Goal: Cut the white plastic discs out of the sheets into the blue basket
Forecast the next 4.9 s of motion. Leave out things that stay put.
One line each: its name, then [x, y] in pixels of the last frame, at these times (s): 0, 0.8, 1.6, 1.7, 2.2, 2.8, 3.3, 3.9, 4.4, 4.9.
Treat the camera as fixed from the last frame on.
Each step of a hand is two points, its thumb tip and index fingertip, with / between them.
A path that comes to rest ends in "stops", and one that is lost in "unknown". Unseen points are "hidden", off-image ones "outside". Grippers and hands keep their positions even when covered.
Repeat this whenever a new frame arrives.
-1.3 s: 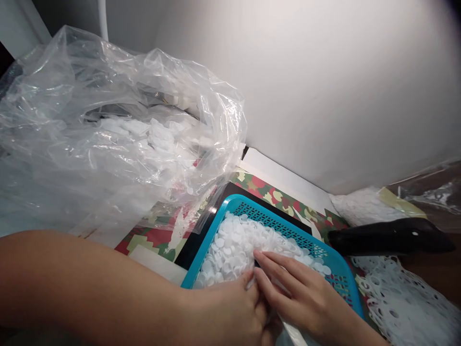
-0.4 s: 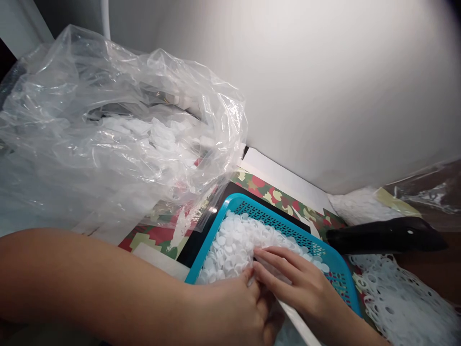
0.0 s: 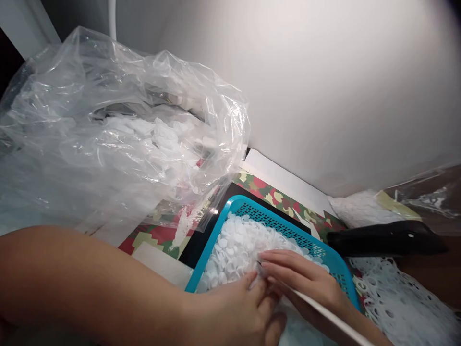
craft knife with long white handle: [321, 309] [315, 319] [305, 326] [312, 317] [320, 305] [328, 293] [312, 322] [316, 330] [365, 280] [352, 297]
translucent white plastic sheet of discs: [292, 325] [292, 324] [287, 318] [287, 313] [283, 294] [285, 303] [289, 316] [289, 314] [285, 297] [288, 297]
left hand: [269, 338]/[282, 309] [271, 335]/[281, 310] [269, 337]/[279, 314] [269, 339]/[282, 315] [265, 339]/[286, 325] [267, 340]/[285, 322] outside/[283, 321] [272, 343]/[285, 320] [271, 345]/[285, 328] outside/[285, 328]

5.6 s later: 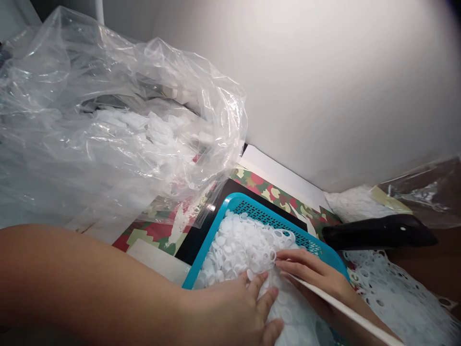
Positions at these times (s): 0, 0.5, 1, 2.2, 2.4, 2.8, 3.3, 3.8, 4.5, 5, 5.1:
craft knife with long white handle: [331, 300] [357, 295] [362, 315] [335, 308] [330, 320] [371, 287] [364, 307] [320, 306] [302, 340] [325, 313] [327, 312]
translucent white plastic sheet of discs: [287, 296] [288, 294] [288, 296] [285, 296] [285, 296] [287, 292] [286, 290] [285, 309] [282, 327] [284, 306] [284, 306]
right hand: [291, 273]/[274, 268] [329, 270]/[317, 251] [329, 301]/[309, 287] [297, 280]/[281, 267] [302, 289]/[282, 269] [335, 267]/[324, 250] [329, 291]/[310, 276] [277, 291]/[261, 286] [277, 297]/[258, 283] [289, 284]/[268, 268] [292, 282]/[271, 266]

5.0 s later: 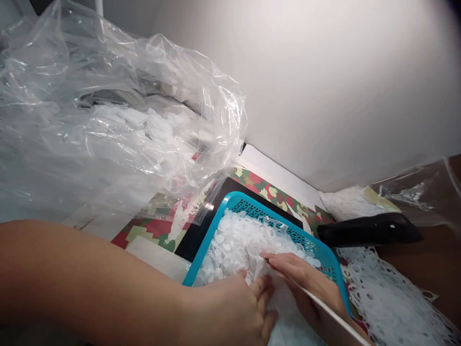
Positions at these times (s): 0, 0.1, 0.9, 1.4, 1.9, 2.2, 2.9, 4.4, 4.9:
craft knife with long white handle: [321, 304] [322, 303] [353, 295] [348, 286] [348, 286] [338, 288] [353, 322] [337, 286] [329, 305]
translucent white plastic sheet of discs: [281, 300] [281, 300] [281, 286] [284, 277] [284, 277] [285, 277] [289, 282] [284, 273] [283, 276]
left hand: [256, 329]/[276, 310] [258, 326]/[276, 308] [278, 257]/[261, 254] [283, 252]/[277, 231] [280, 250]/[287, 240] [281, 250]/[292, 238] [282, 260]/[297, 231] [273, 243]/[287, 225] [272, 253]/[292, 230]
right hand: [286, 278]/[266, 263] [289, 276]/[269, 261] [309, 271]/[293, 254] [302, 267]/[288, 256] [306, 263]/[292, 254] [297, 265]/[284, 254] [310, 272]/[302, 259] [297, 262]/[287, 253] [296, 266]/[283, 251]

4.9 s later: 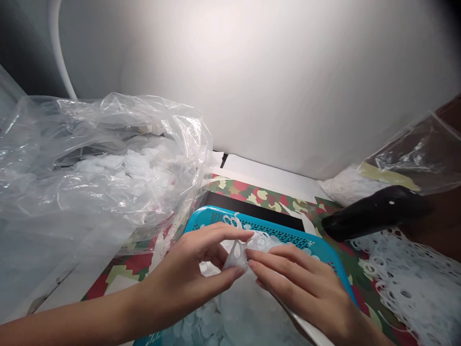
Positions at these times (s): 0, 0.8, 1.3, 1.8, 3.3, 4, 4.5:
craft knife with long white handle: [303, 325] [338, 277] [326, 282] [332, 277] [344, 271] [335, 260] [333, 275]
translucent white plastic sheet of discs: [249, 296] [258, 289] stops
left hand: [240, 270]/[255, 239] [233, 260]/[248, 229] [234, 260]/[249, 247] [241, 259]/[242, 248] [230, 267]/[249, 237] [234, 267]/[241, 236] [235, 257]/[236, 236]
right hand: [267, 280]/[250, 266] [283, 262]/[273, 257] [275, 260]/[261, 251] [278, 261]/[267, 253] [286, 256]/[276, 254] [274, 251]/[265, 250] [279, 267]/[268, 261]

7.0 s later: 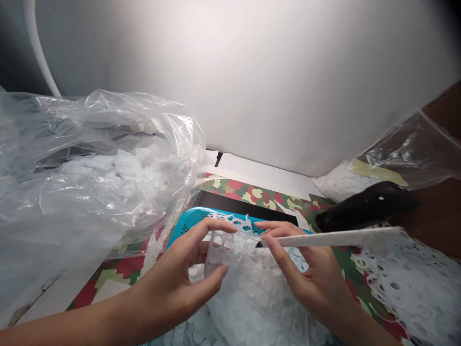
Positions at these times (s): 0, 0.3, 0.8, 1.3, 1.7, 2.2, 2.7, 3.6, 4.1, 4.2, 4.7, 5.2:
craft knife with long white handle: [324, 238] [317, 265] [335, 250] [378, 271] hidden [401, 229] [319, 248] [290, 272] [362, 256] [360, 253] [333, 251] [316, 258]
translucent white plastic sheet of discs: [249, 284] [245, 286] [250, 286] [265, 304] hidden [241, 294] [234, 247] [236, 256] [239, 253] stops
left hand: [228, 262]/[238, 230] [231, 267]/[247, 231] [229, 251]/[230, 220] [239, 262]/[260, 248] unknown
right hand: [268, 245]/[264, 247] [260, 274]/[248, 274] [278, 264]/[267, 271] [287, 264]/[273, 260] unknown

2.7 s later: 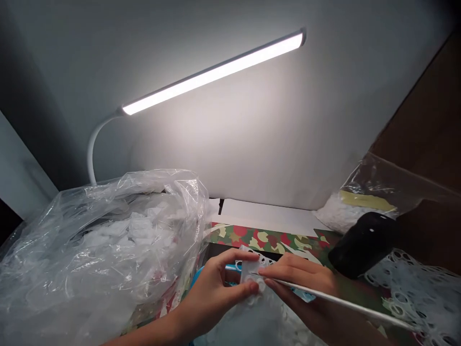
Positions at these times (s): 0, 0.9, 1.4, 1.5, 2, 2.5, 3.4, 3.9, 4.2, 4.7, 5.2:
craft knife with long white handle: [324, 296] [309, 331] [353, 299] [351, 297] [339, 298] [327, 309] [349, 298] [335, 287] [324, 283] [310, 293] [353, 273]
translucent white plastic sheet of discs: [251, 308] [254, 318] [257, 315] [256, 313] [258, 309] [257, 313] [262, 311] [260, 310] [260, 310] [262, 312] [264, 309]
left hand: [264, 285]/[261, 262] [268, 292]/[268, 262] [266, 297]/[264, 257] [264, 290]/[260, 255] [264, 283]/[260, 252] [264, 288]/[259, 253] [259, 291]/[260, 252] [258, 281]/[257, 248] [259, 282]/[256, 248] [264, 290]/[262, 251] [259, 287]/[259, 251]
right hand: [275, 282]/[260, 278] [272, 297]/[258, 289] [313, 276]/[301, 253] [314, 279]/[302, 258] [284, 279]/[276, 282] [281, 289]/[265, 279] [320, 284]/[302, 262] [283, 281]/[275, 282] [278, 275]/[270, 282] [272, 284]/[261, 289] [302, 258]/[290, 252]

